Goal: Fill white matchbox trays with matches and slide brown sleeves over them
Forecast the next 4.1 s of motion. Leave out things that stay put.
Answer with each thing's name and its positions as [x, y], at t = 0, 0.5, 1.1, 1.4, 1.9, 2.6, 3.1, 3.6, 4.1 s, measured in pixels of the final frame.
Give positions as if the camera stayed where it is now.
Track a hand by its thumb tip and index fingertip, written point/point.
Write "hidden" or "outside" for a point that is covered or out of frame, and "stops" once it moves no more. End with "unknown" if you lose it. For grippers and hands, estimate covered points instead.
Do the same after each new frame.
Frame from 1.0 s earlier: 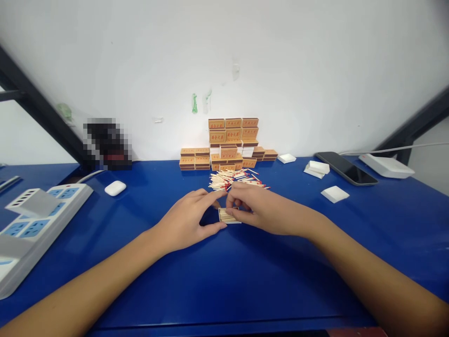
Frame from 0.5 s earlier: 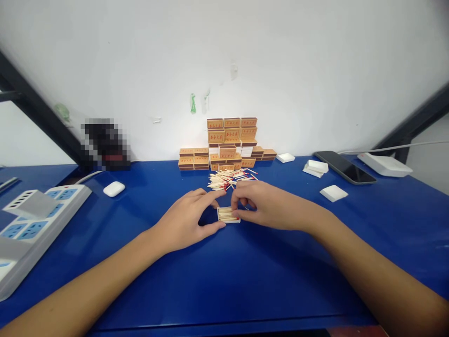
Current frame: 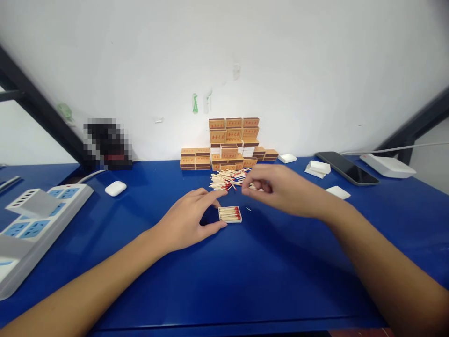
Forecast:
red-tipped wooden match: hidden [252, 195] [229, 210] [229, 210] hidden hidden hidden hidden hidden
red-tipped wooden match: hidden hidden hidden hidden [258, 189] [243, 199] [229, 212] hidden hidden
right hand: [245, 190]/[247, 195] [253, 192]/[258, 196] [233, 209]/[235, 214] [238, 206]/[240, 209] [264, 189]/[264, 191] [248, 199]/[253, 203] [241, 199]/[241, 204] [264, 191]/[264, 195] [264, 189]/[266, 192]

